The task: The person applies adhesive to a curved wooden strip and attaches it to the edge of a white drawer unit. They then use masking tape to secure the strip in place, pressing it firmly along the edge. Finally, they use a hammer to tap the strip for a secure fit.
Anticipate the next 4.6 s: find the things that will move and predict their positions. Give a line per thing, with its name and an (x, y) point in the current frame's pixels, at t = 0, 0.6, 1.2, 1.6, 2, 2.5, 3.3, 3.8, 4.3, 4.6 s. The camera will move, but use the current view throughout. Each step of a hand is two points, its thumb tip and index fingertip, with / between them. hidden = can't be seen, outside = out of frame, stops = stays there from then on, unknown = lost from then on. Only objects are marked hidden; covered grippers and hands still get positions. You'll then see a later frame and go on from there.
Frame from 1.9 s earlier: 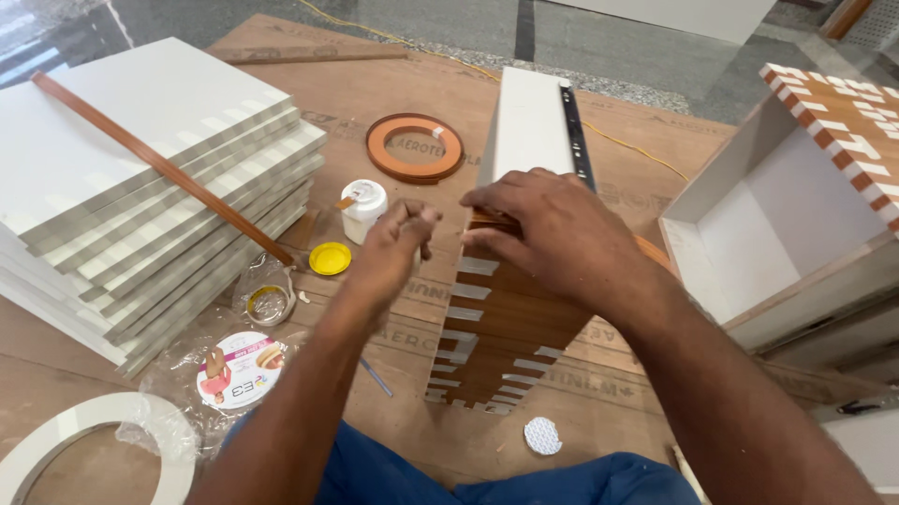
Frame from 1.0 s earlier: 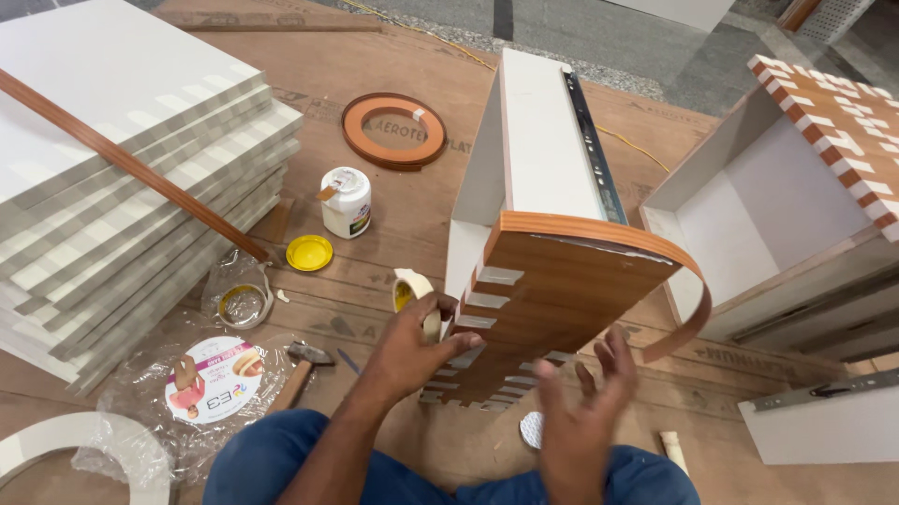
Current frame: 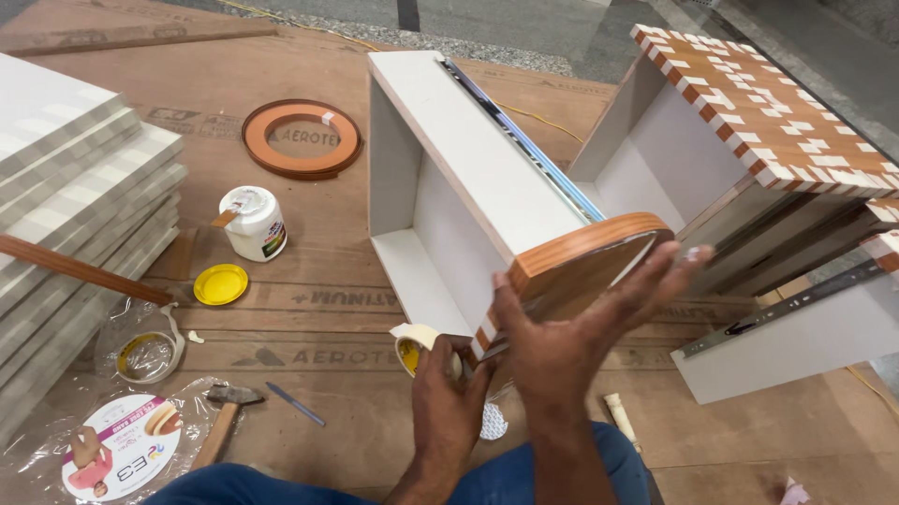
white drawer with wood-grain front: (485, 224) (452, 248) (471, 244) (466, 245) (434, 274) (438, 284) stops
cream masking tape roll: (421, 351) (346, 385) (427, 229) (443, 244) (428, 306) (526, 435) (496, 348) (505, 343) (497, 336) (489, 331)
left hand: (489, 362)/(465, 352) (368, 393)/(350, 333) (439, 146)/(453, 189) (456, 173)/(464, 204) (429, 237)/(448, 277) (516, 501)/(520, 461) (559, 377)/(518, 376) (572, 365)/(525, 369) (564, 355)/(513, 368) (556, 351)/(501, 360)
right hand: (491, 278)/(672, 258) (463, 425)/(466, 392) (522, 360)/(556, 330) (488, 348)/(584, 291) (519, 384)/(560, 321) (573, 465)/(581, 400) (654, 393)/(671, 407) (662, 386)/(683, 399) (650, 369)/(670, 368) (625, 342)/(633, 341)

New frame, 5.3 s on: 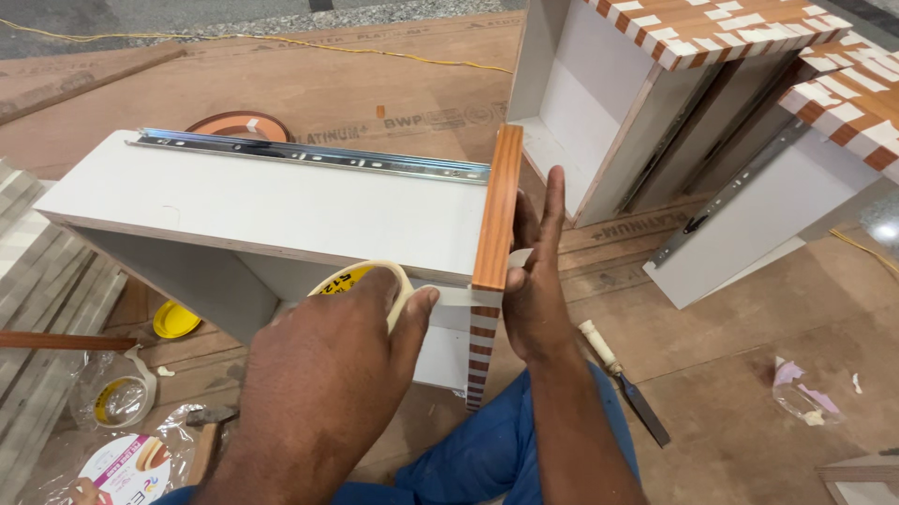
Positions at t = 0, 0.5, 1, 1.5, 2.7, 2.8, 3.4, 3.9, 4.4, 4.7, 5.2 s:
white drawer with wood-grain front: (302, 252) (302, 252) (302, 252) (302, 252) (302, 252) (302, 252) (302, 252) (336, 277) (384, 211) (374, 225) (338, 249)
curved wood-grain edge strip: (508, 147) (508, 147) (506, 155) (520, 216) (522, 221) (523, 226) (530, 244) (532, 267) (489, 237) (422, 242) (406, 217)
cream masking tape roll: (361, 292) (364, 295) (349, 276) (322, 300) hidden hidden (424, 386) hidden hidden hidden (220, 200)
left hand: (426, 298)/(382, 323) (430, 302)/(387, 322) (440, 284)/(402, 308) (463, 284)/(438, 284) (458, 265)/(434, 316) (459, 268)/(432, 309) (426, 378)/(422, 404) (253, 189)/(273, 200) (332, 100)/(343, 109) (347, 108)/(359, 118) (252, 186)/(252, 182)
right hand: (526, 284)/(560, 178) (527, 233)/(563, 168) (534, 302)/(483, 221) (538, 269)/(470, 229) (536, 277)/(484, 253) (543, 271)/(494, 251) (545, 279)/(493, 253) (523, 313)/(480, 258) (490, 298)/(489, 227) (385, 306)/(405, 233) (378, 295)/(397, 213)

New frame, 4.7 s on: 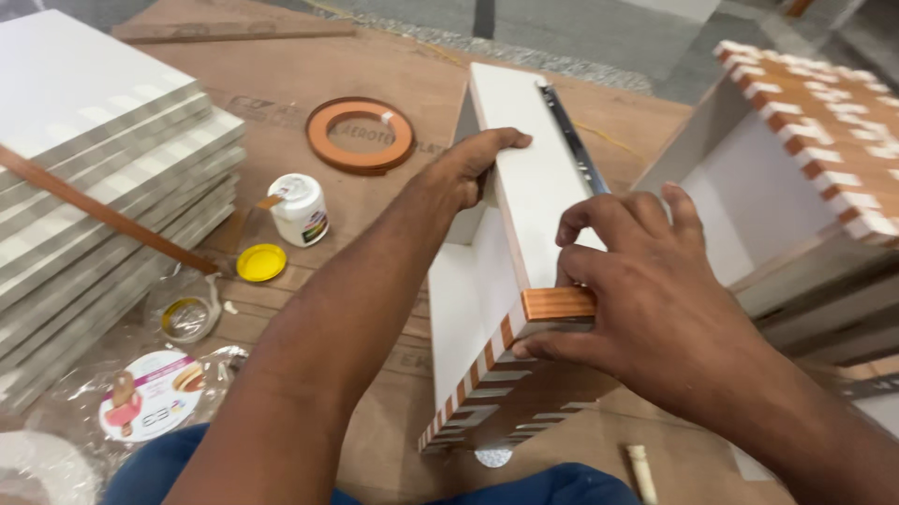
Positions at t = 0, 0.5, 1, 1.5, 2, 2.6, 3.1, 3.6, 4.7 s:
white drawer with wood-grain front: (520, 260) (510, 272) (535, 263) (474, 237) (455, 243) (480, 238) (481, 235) (471, 235) (492, 249)
curved wood-grain edge strip: (573, 302) (560, 267) (645, 252) (645, 252) (554, 249) (642, 249) (637, 255) (571, 262) (534, 287)
cream masking tape roll: hidden (402, 180) (415, 316) (349, 277) (319, 241) (354, 225) (351, 221) (328, 229) (327, 331)
left hand: (529, 137)/(527, 148) (441, 181)/(432, 174) (472, 356)/(436, 300) (386, 301)/(372, 271) (386, 273)/(346, 226) (397, 267)/(375, 238) (393, 262)/(369, 230) (366, 270)/(344, 228) (365, 318)/(387, 364)
right hand: (524, 353)/(563, 287) (521, 339)/(570, 266) (591, 402)/(605, 390) (524, 389)/(540, 368) (566, 347)/(613, 245) (693, 297)/(693, 239) (686, 301)/(685, 254) (628, 302)/(672, 237) (407, 207)/(426, 214)

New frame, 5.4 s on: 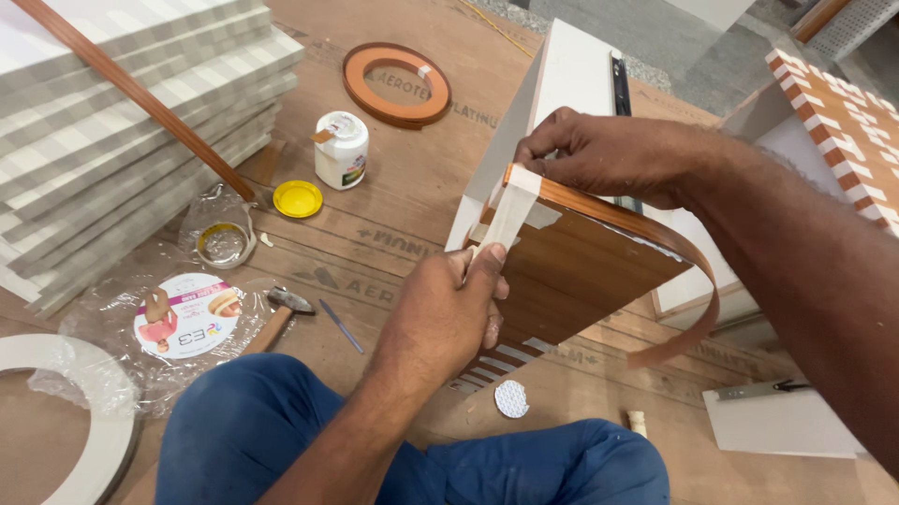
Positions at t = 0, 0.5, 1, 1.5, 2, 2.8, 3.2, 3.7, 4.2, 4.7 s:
curved wood-grain edge strip: (660, 236) (660, 236) (549, 190) (564, 198) (579, 206) (584, 220) (586, 226) (576, 206) (569, 210) (567, 209)
cream masking tape roll: (473, 261) (475, 246) (474, 268) (474, 293) (474, 151) (179, 297) stops
wooden-handled hammer: (270, 331) (270, 331) (270, 331) (270, 331) (270, 331) (270, 331) (262, 331) (325, 255) (400, 264) (406, 240)
left hand: (499, 245)/(498, 301) (500, 242)/(501, 298) (496, 234)/(498, 290) (482, 239)/(484, 289) (516, 181)/(527, 169) (236, 318)/(218, 311) (266, 352)/(243, 334) (338, 233)/(344, 176) (412, 255)/(415, 185) (416, 228)/(425, 165)
right hand: (517, 171)/(518, 191) (509, 195)/(504, 173) (497, 222)/(526, 180) (501, 240)/(520, 169) (532, 243)/(591, 237) (546, 245)/(532, 204) (541, 254)/(569, 205) (530, 233)/(577, 214) (519, 236)/(569, 228) (518, 238)/(564, 228)

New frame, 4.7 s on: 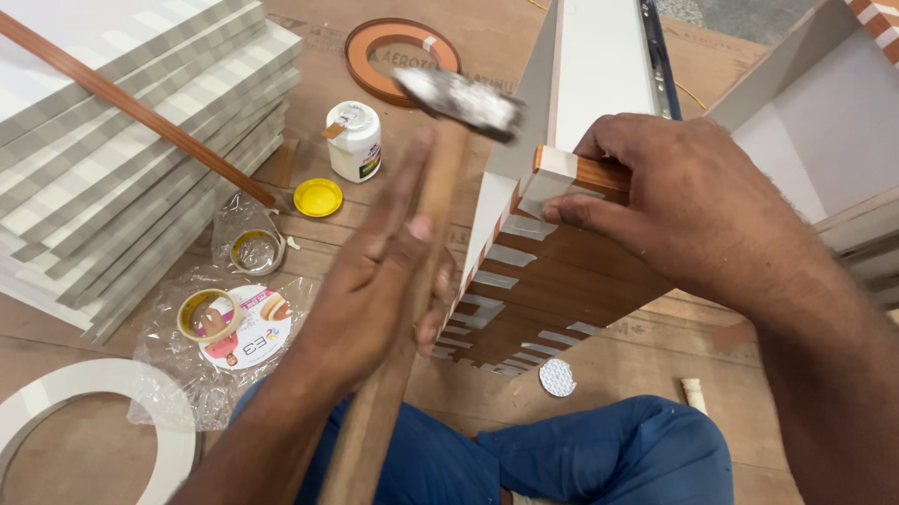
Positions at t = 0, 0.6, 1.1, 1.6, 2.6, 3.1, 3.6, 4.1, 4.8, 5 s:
curved wood-grain edge strip: (604, 177) (621, 184) (620, 171) (644, 189) (721, 199) (725, 205) (725, 205) (725, 205) (725, 205) (630, 178)
cream masking tape roll: (208, 316) (208, 316) (208, 316) (190, 306) (628, 306) (684, 355) (568, 265) (544, 264) (535, 256) (533, 257)
wooden-handled hammer: (421, 245) (278, 308) (285, 345) (292, 341) stops
left hand: (433, 223)/(435, 147) (279, 335)/(266, 295) (277, 373)/(269, 346) (212, 339)/(199, 336) (494, 319)/(484, 277) (656, 394)/(631, 385) (582, 241)/(590, 288) (560, 246)/(567, 290) (565, 240)/(570, 282) (569, 237)/(575, 284)
right hand: (549, 216)/(602, 197) (605, 233)/(581, 171) (615, 204)/(611, 173) (628, 221)/(648, 186) (714, 220)/(730, 159) (646, 284)/(637, 289) (588, 135)/(608, 141) (569, 156)/(582, 178) (577, 159)/(606, 155) (576, 195)/(604, 176)

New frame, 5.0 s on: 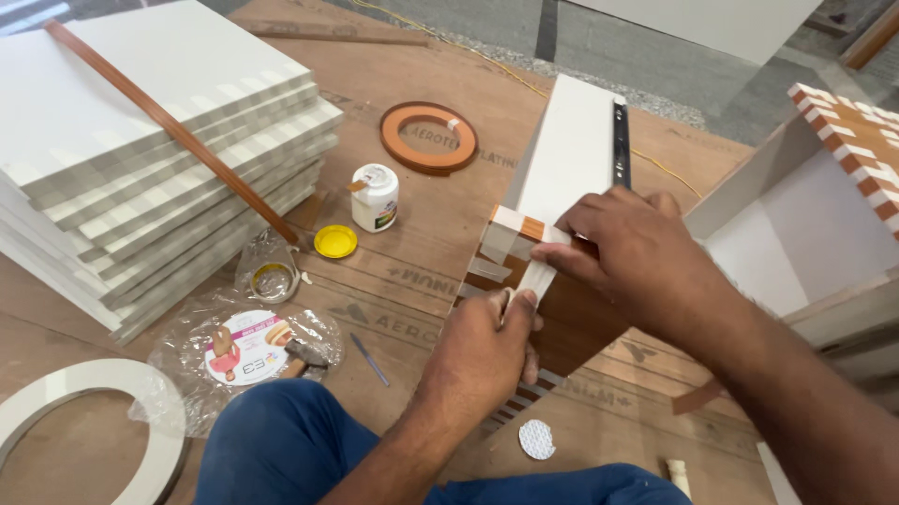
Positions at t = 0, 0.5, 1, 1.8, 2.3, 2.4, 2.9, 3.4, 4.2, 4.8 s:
curved wood-grain edge strip: (583, 248) (532, 221) (592, 242) (675, 277) (668, 269) (659, 263) (662, 260) (656, 266) (640, 263) (649, 264)
cream masking tape roll: (506, 306) (484, 440) (432, 413) (465, 441) stops
left hand: (532, 290)/(538, 332) (526, 365)/(531, 402) (500, 409)/(496, 417) (575, 251)/(580, 236) (609, 263)/(595, 246) (612, 258)/(599, 244) (591, 260)/(613, 254) (567, 260)/(628, 266) (563, 258)/(631, 261) (698, 297)/(627, 228)
right hand: (539, 257)/(567, 246) (524, 279)/(573, 249) (542, 255)/(566, 225) (690, 297)/(698, 263) (661, 293)/(663, 263) (662, 291)/(660, 264) (688, 277)/(665, 266) (666, 275)/(661, 271) (647, 275)/(612, 259) (646, 321)/(636, 313)

